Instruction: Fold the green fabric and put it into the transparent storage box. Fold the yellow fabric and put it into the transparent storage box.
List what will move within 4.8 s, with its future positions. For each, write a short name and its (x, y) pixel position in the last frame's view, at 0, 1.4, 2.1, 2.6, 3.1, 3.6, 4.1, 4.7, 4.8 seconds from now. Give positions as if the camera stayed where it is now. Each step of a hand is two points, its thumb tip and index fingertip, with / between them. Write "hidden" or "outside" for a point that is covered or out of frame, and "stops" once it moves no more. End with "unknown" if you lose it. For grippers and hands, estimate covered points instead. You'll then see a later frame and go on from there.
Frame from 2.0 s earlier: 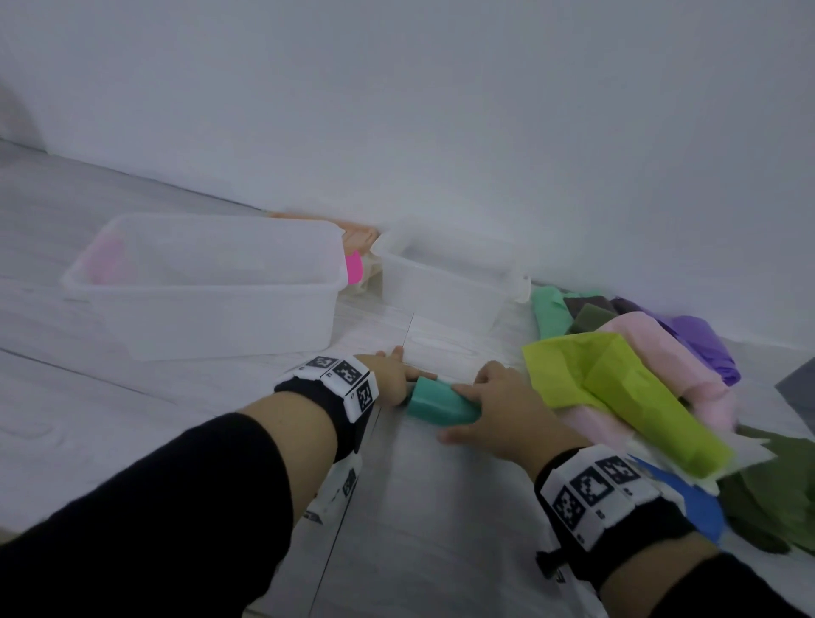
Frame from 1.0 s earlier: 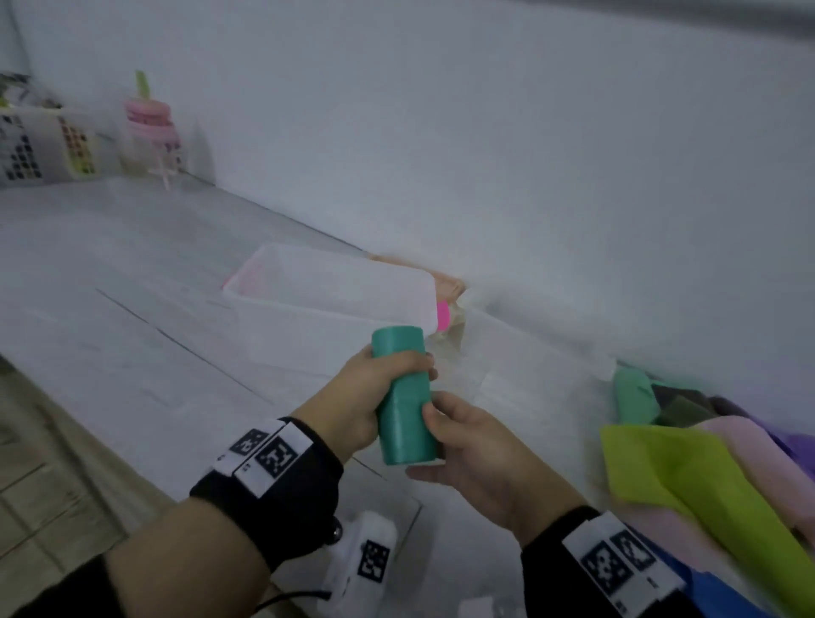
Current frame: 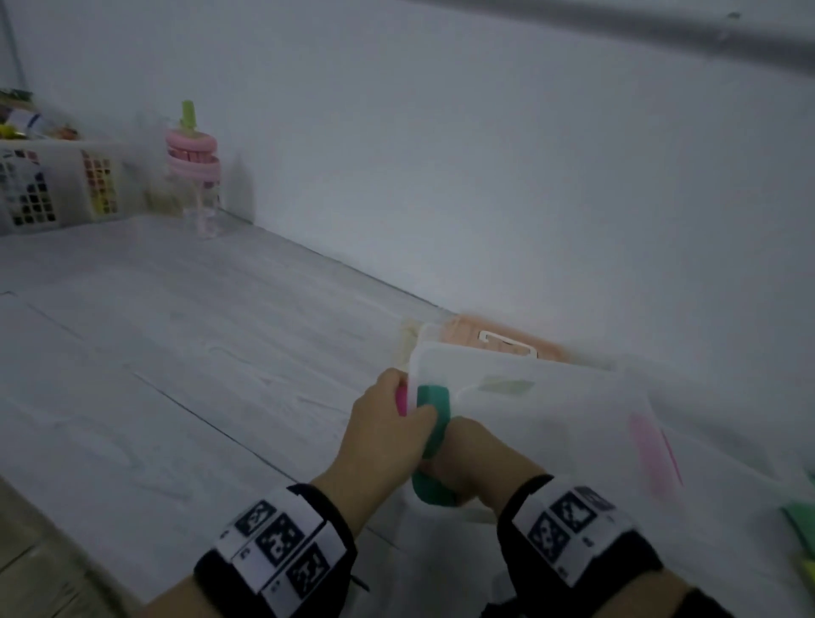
yellow fabric: (807, 571) (732, 532) (752, 493) (586, 491) (591, 476) (571, 435) (551, 476) (554, 488) (554, 488)
left hand: (426, 401)/(421, 392) outside outside (795, 561)/(796, 556) outside outside/(755, 298) outside outside/(689, 582) outside/(691, 584)
right hand: (416, 458)/(424, 452) outside outside outside outside outside outside outside outside

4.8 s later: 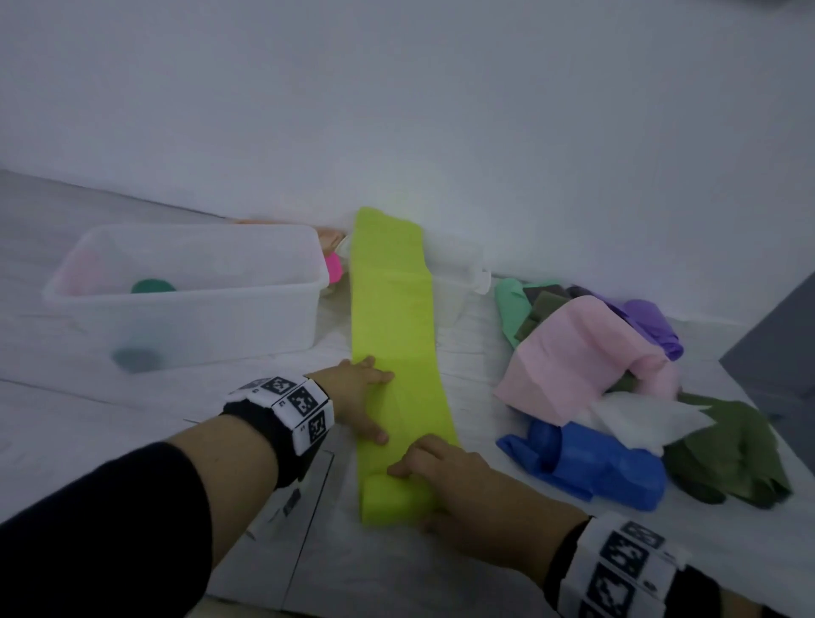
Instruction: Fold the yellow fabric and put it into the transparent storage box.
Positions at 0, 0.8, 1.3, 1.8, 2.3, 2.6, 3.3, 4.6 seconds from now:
yellow fabric: (399, 363) (395, 355) (397, 351) (396, 342) (397, 353) (403, 378) (404, 374) (407, 385)
left hand: (386, 440)/(392, 369) (387, 427)/(390, 369) (380, 415)/(388, 369) (379, 416)/(389, 370) (383, 408)/(383, 366) (381, 416)/(387, 367) (383, 401)/(383, 364) (381, 416)/(385, 366)
right hand: (417, 519)/(382, 465) (407, 504)/(386, 440) (399, 479)/(380, 446) (393, 447)/(376, 430) (392, 489)/(379, 439) (393, 478)/(384, 454) (397, 491)/(379, 439) (403, 483)/(396, 455)

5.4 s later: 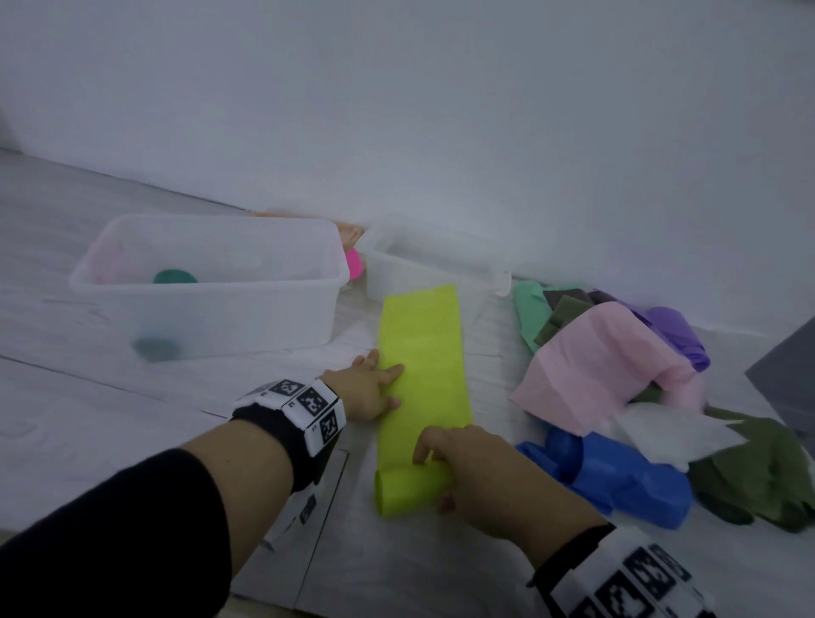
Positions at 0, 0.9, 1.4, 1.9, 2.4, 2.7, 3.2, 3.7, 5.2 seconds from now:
yellow fabric: (423, 398) (421, 398) (427, 414) (424, 405) (425, 407) (427, 407) (422, 403) (420, 399) (426, 412)
left hand: (399, 402)/(398, 363) (398, 412)/(400, 366) (397, 414)/(404, 366) (399, 419)/(404, 365) (402, 408)/(400, 363) (402, 421)/(407, 367) (400, 418)/(402, 364) (385, 396)/(397, 361) (380, 398)/(410, 375)
right hand: (432, 496)/(409, 453) (440, 473)/(427, 452) (450, 474)/(425, 446) (444, 440)/(427, 429) (439, 453)/(425, 427) (444, 442)/(425, 421) (449, 424)/(430, 419) (431, 426)/(416, 399) (447, 417)/(441, 397)

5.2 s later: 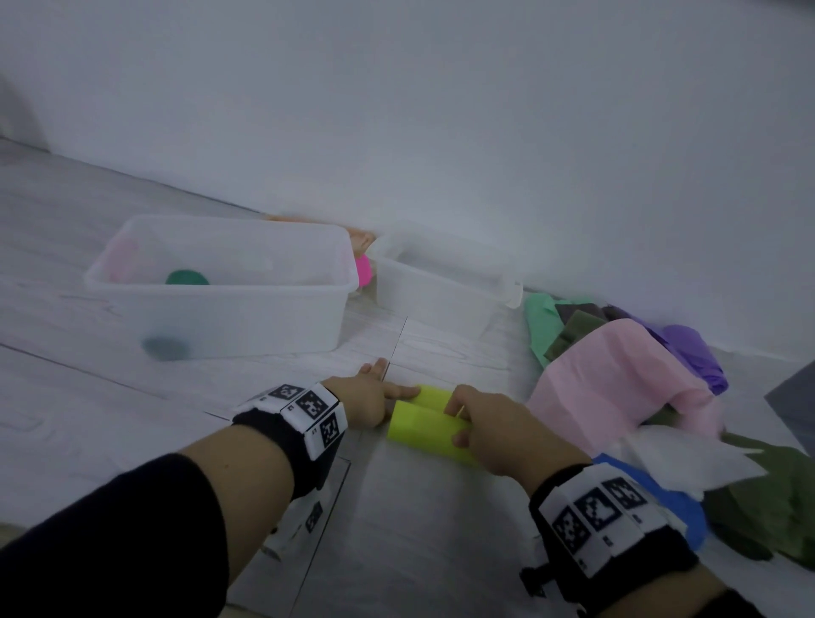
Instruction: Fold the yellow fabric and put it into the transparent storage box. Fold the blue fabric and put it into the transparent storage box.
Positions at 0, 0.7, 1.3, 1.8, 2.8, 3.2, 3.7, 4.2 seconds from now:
yellow fabric: (430, 424) (426, 409) (415, 425) (236, 353) (220, 295) (218, 310) stops
blue fabric: (665, 498) (665, 498) (665, 498) (665, 498) (665, 498) (665, 498) (665, 498) (644, 509)
left hand: (385, 407)/(416, 385) (381, 406)/(404, 375) (409, 401)/(387, 398) (263, 295)/(229, 253) (140, 260)/(148, 249) (132, 221)/(114, 196) (417, 362)/(414, 345) (485, 501)/(464, 433)
right hand: (452, 431)/(446, 409) (457, 426)/(449, 403) (406, 428)/(427, 438) (237, 376)/(248, 362) (213, 309)/(243, 311) (244, 187)/(251, 209) (489, 329)/(488, 334) (623, 489)/(599, 449)

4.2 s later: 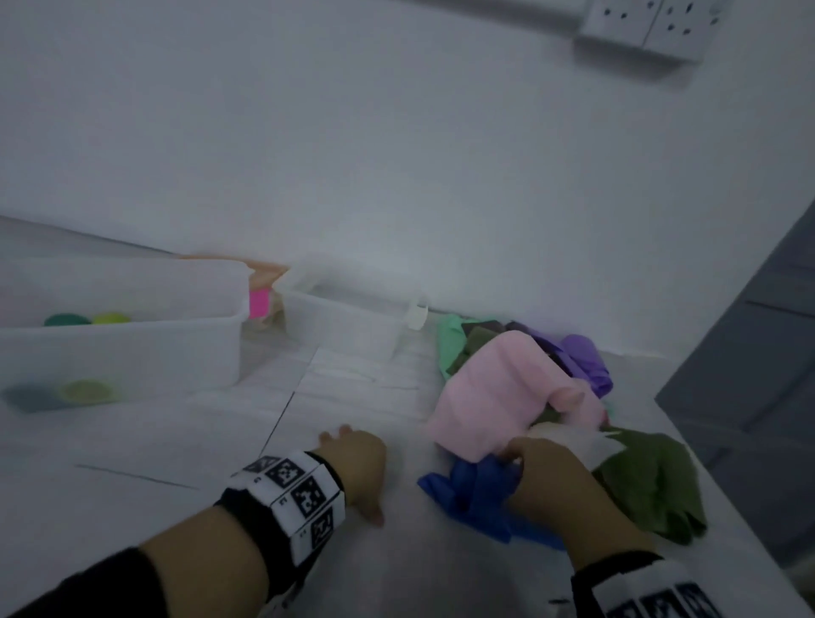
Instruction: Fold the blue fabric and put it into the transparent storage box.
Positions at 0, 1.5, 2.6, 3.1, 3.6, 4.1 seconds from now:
blue fabric: (480, 497) (250, 436) (272, 350) (275, 401) (275, 423) (268, 442)
left hand: (380, 521)/(366, 455) (307, 402)/(327, 417) (313, 217)/(259, 181) (318, 470)/(332, 423) (318, 488)/(336, 417) (316, 490)/(336, 417)
right hand: (508, 490)/(490, 455) (323, 428)/(332, 412) (333, 513)/(304, 464) (315, 559)/(309, 500) outside/(282, 544) outside/(261, 576)

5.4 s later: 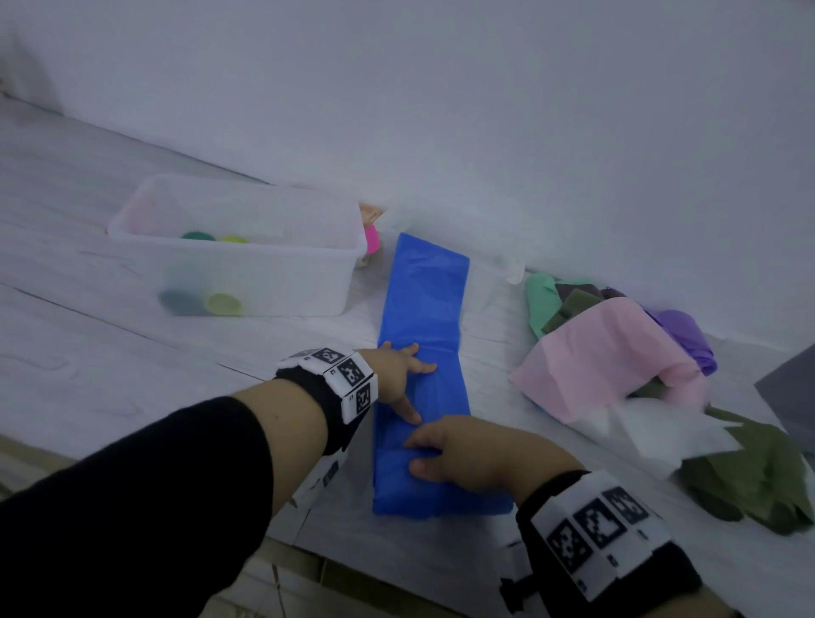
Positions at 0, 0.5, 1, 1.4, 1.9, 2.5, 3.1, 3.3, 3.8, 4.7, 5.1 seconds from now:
blue fabric: (424, 373) (422, 361) (422, 367) (427, 371) (424, 357) (431, 377) (427, 366) (425, 373) (429, 367) (427, 391) (426, 384)
left hand: (421, 423)/(436, 361) (421, 423)/(435, 362) (412, 403)/(425, 357) (411, 416)/(429, 362) (416, 410)/(424, 357) (411, 401)/(426, 357) (413, 396)/(424, 358) (414, 385)/(422, 354) (407, 394)/(424, 352) (414, 397)/(417, 345) (412, 398)/(417, 345)
right hand: (408, 465)/(400, 449) (388, 461)/(397, 436) (423, 490)/(408, 443) (415, 466)/(412, 446) (411, 489)/(403, 421) (417, 474)/(414, 456) (410, 492)/(414, 439) (419, 489)/(412, 440) (417, 428)/(415, 429) (430, 480)/(419, 445) (423, 441)/(427, 425)

